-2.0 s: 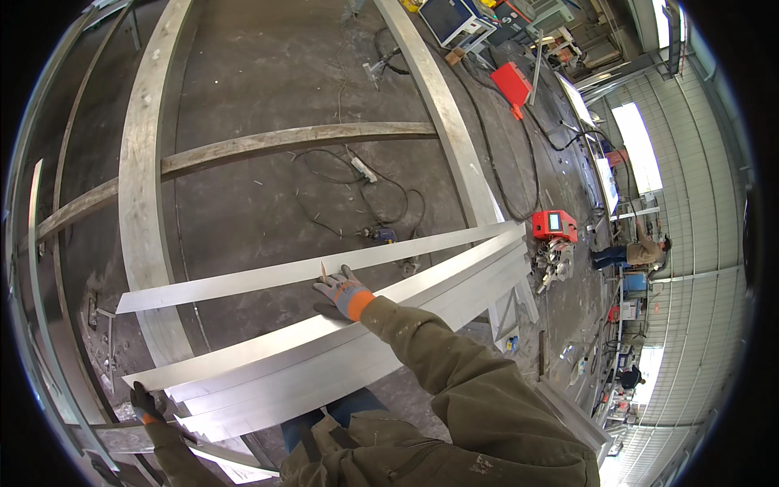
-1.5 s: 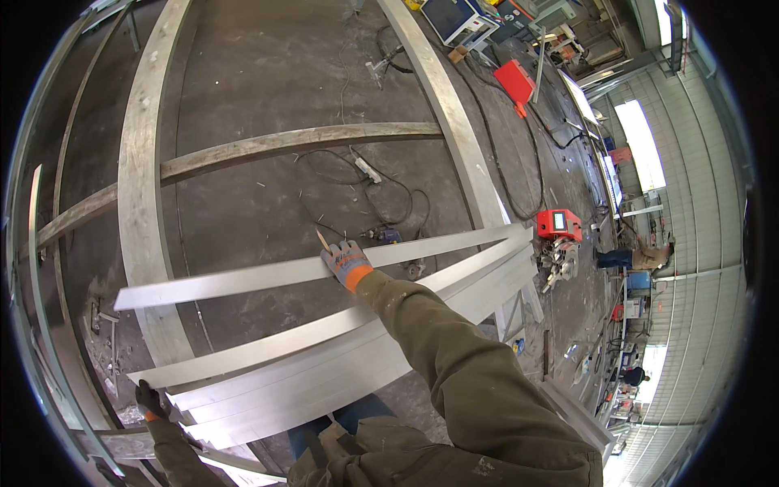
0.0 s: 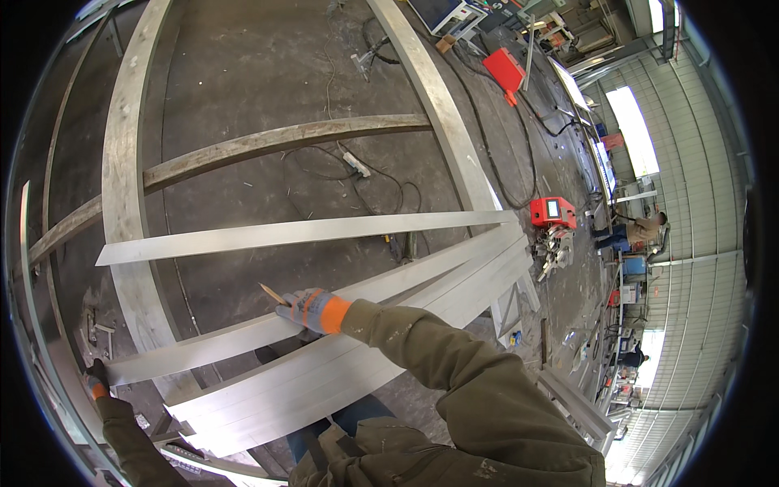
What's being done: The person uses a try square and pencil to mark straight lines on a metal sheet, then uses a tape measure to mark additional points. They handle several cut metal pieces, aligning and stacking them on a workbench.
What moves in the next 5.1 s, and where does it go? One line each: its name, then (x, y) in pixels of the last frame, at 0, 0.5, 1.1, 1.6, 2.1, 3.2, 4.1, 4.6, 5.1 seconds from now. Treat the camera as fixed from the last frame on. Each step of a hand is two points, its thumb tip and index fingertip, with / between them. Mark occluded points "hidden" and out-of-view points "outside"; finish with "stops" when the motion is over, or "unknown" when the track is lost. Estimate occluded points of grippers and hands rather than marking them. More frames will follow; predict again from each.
long mitred aluminium tube: (313, 229) (313, 229) (313, 229) (313, 229) (313, 229) (273, 180) (323, 252) (310, 255) (328, 247)
long mitred aluminium tube: (310, 315) (315, 315) (297, 338) (300, 336) (329, 308) (323, 284) (332, 267) stops
wooden pencil: (273, 295) (272, 307) (243, 333) (255, 325) hidden (298, 163) (325, 239) (259, 310) hidden
left hand: (97, 359)/(96, 368) (108, 382)/(111, 392) (89, 398)/(95, 410) (88, 391)/(94, 401) (152, 380)/(154, 376) (232, 378)/(207, 367) (230, 376)/(207, 365) (236, 396)/(216, 391) (257, 442)/(239, 439)
right hand: (299, 320)/(282, 310) (302, 329)/(287, 317) (264, 358)/(260, 348) (268, 342)/(274, 338) (345, 315)/(339, 300) (283, 203)/(291, 190) (318, 263)/(320, 261) (267, 343)/(254, 338) (388, 398)/(387, 390)

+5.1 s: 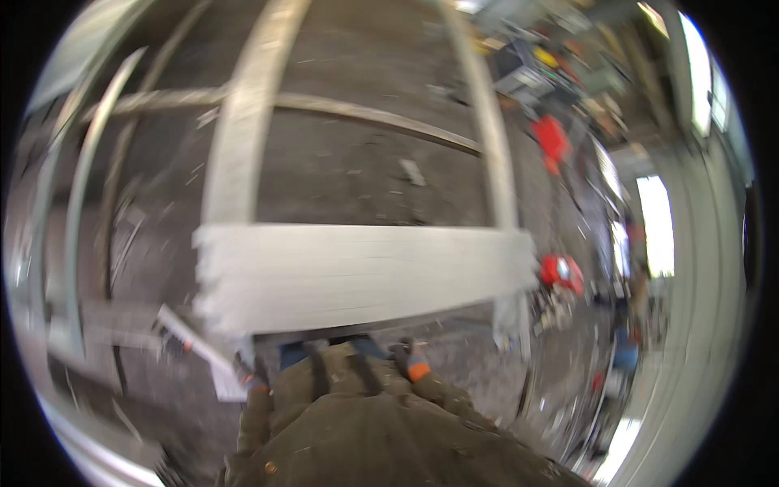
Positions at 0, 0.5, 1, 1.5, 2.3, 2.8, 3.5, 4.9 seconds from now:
long mitred aluminium tube: (371, 233) (371, 233) (371, 233) (371, 233) (371, 233) (371, 233) (367, 248) (330, 221)
row of aluminium tubes: (371, 291) (371, 291) (371, 291) (371, 291) (434, 277) (440, 274) (322, 289) (322, 289)
left hand: (253, 356)/(235, 349) (248, 331)/(236, 321) (293, 323)/(280, 313) (369, 286)/(360, 273) (387, 295)/(373, 287) (386, 304)/(371, 297) (382, 344)/(367, 342) (279, 413)/(276, 410)
right hand: (396, 347)/(397, 340) (405, 335)/(397, 336) (437, 327)/(435, 327) (491, 312)/(491, 307) (496, 285)/(493, 282) (503, 260)/(499, 258) (500, 246)/(498, 242) (378, 364)/(375, 365)

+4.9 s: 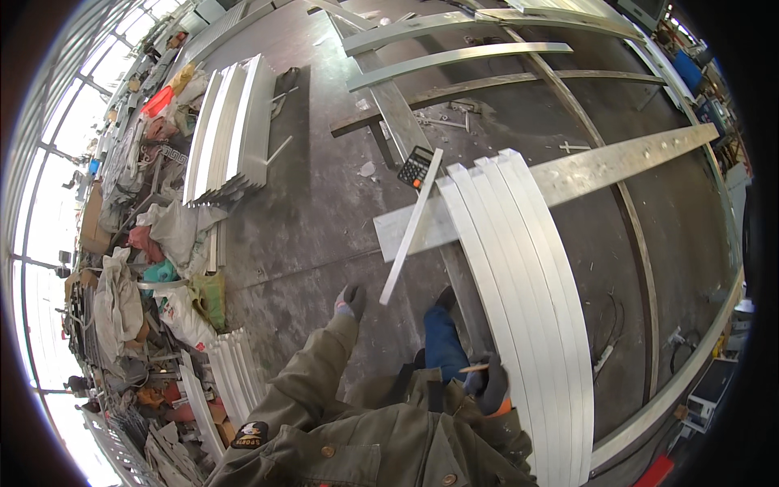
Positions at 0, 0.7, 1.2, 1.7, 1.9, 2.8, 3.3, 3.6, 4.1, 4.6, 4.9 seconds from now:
row of aluminium tubes: (521, 320) (521, 320) (521, 320) (521, 320) (521, 320) (521, 320) (521, 320) (521, 320) (499, 312) stops
wooden pencil: (475, 368) (442, 355) (391, 328) (452, 299) (454, 290) (413, 259) (411, 270) hidden hidden hidden (469, 240)
black calculator: (417, 168) (418, 182) (398, 140) (403, 131) stops
short straight aluminium bar: (411, 226) (411, 226) (411, 226) (414, 216) (424, 176) (471, 167) stops
left hand: (362, 288)/(362, 285) (412, 164)/(415, 163) (391, 121)/(392, 117) (416, 222)/(416, 216) (427, 181)/(430, 176) (481, 170)/(481, 177) stops
right hand: (475, 364)/(470, 364) (455, 352)/(441, 352) (404, 331)/(389, 328) (452, 289)/(452, 284) (453, 282)/(454, 277) (415, 254)/(418, 251) (416, 259)/(417, 256) (424, 243)/(420, 239) (449, 239)/(431, 237) (481, 250)/(501, 249) (472, 244)/(494, 243)

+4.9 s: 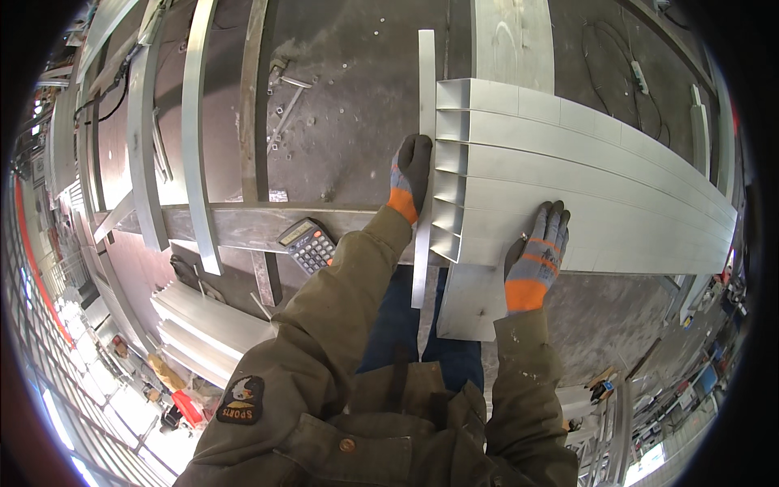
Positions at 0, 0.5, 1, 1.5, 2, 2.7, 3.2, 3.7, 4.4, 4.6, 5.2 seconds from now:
long mitred aluminium tube: (609, 129) (609, 129) (614, 135) (607, 131) (634, 147) (576, 75) (576, 75) (576, 75) (576, 75) (583, 129) (610, 137)
row of aluminium tubes: (596, 219) (617, 218) (617, 218) (617, 218) (617, 218) (617, 218) (617, 218) (617, 218) (650, 214) (635, 212) (631, 213)
wooden pencil: (525, 237) (608, 159) (559, 106) (556, 107) (571, 181) (574, 276) hidden hidden hidden hidden hidden
short straight aluminium bar: (427, 168) (429, 170) (429, 171) (425, 168) (412, 179) (348, 222) (586, 284) (679, 184) (676, 160) (675, 158) (680, 154)
left hand: (424, 139)/(430, 149) (426, 140)/(432, 147) (427, 142)/(432, 150) (427, 140)/(432, 151) (408, 143)/(413, 145) (359, 258)/(352, 253) (573, 311)/(568, 298) (671, 201)/(673, 184) (676, 172)/(672, 158) (675, 173)/(670, 160) (677, 170)/(675, 155)
right hand: (532, 236)/(547, 204) (595, 135)/(591, 115) (553, 110)/(550, 95) (552, 111)/(550, 94) (533, 110)/(535, 93) (573, 263)/(588, 251) (584, 371)/(587, 365) (618, 307)/(618, 304) (660, 248)/(653, 250) (648, 250)/(643, 250) (661, 252)/(653, 255)

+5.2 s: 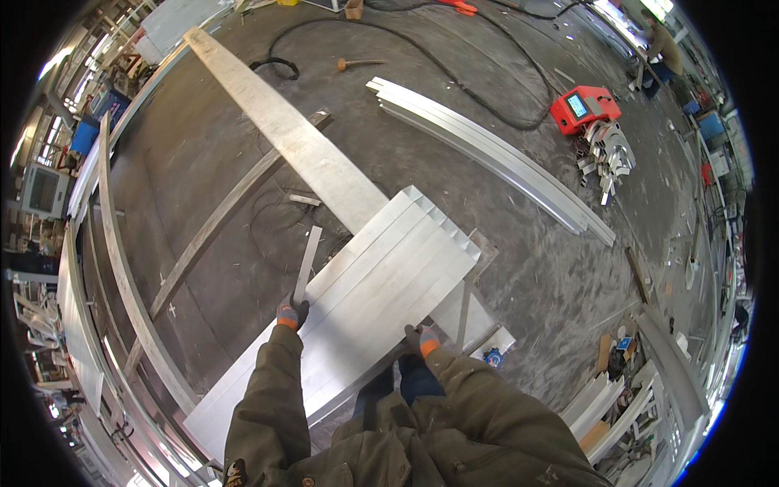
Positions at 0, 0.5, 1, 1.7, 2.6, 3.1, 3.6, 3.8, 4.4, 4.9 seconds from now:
long mitred aluminium tube: (319, 289) (254, 331) (254, 331) (251, 346) (244, 366) (236, 373) (226, 382) (226, 383) (207, 401) (207, 401)
row of aluminium tubes: (363, 331) (250, 426) stops
wooden pencil: hidden hidden hidden (231, 376) (228, 379) (228, 381) (223, 384) (225, 381) (228, 429) (213, 419)
short straight aluminium bar: (303, 278) (310, 407) (343, 469) (265, 483) (219, 437) stops
left hand: (305, 301)/(298, 289) (324, 426)/(318, 421) (355, 468)/(360, 467) (260, 483)/(262, 478) (211, 433)/(217, 431) stops
right hand: (408, 328)/(410, 335) (409, 346)/(413, 349) (312, 407)/(319, 407) (229, 379)/(223, 373) (231, 381)/(221, 373) (230, 381)/(219, 374) (224, 383)/(216, 377) (228, 382)/(218, 376) (231, 429)/(220, 424) (213, 419)/(205, 411)

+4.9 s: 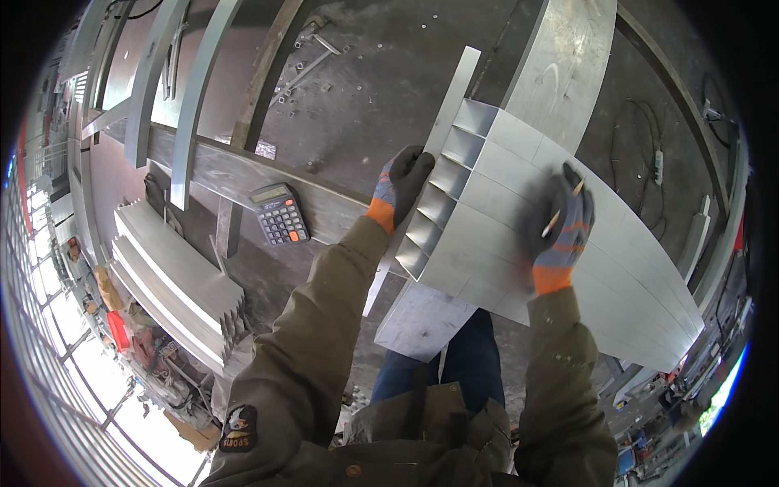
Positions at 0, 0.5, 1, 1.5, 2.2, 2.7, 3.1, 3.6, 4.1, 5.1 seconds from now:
long mitred aluminium tube: (611, 203) (617, 210) (618, 214) (617, 212) (613, 209) (617, 213) (619, 216) (619, 218) (619, 221) (610, 226)
long mitred aluminium tube: (605, 228) (605, 228) (605, 228) (605, 228) (605, 228) (605, 228) (605, 228) (605, 228) (605, 228) (600, 245)
wooden pencil: (560, 211) (563, 191) (559, 188) (551, 188) (552, 187) (549, 186) (545, 194) (543, 196) (541, 200) (644, 239)
short straight aluminium bar: (421, 177) (424, 177) (423, 177) (418, 178) (418, 177) (417, 178) (415, 182) (414, 184) (412, 189) (414, 191)
left hand: (431, 157)/(433, 159) (434, 159)/(434, 161) (432, 161)/(433, 159) (430, 158)/(433, 154) (431, 157)/(435, 158) (431, 157)/(433, 154) (427, 164)/(431, 164) (424, 168)/(430, 167) (423, 172)/(427, 171) (422, 178)/(425, 172)
right hand: (558, 208)/(559, 176) (553, 193)/(563, 158) (549, 192)/(560, 159) (550, 196)/(554, 155) (550, 185)/(557, 155) (549, 185)/(555, 153) (545, 194)/(552, 160) (548, 201)/(547, 161) (543, 200)/(547, 165) (645, 225)/(644, 218)

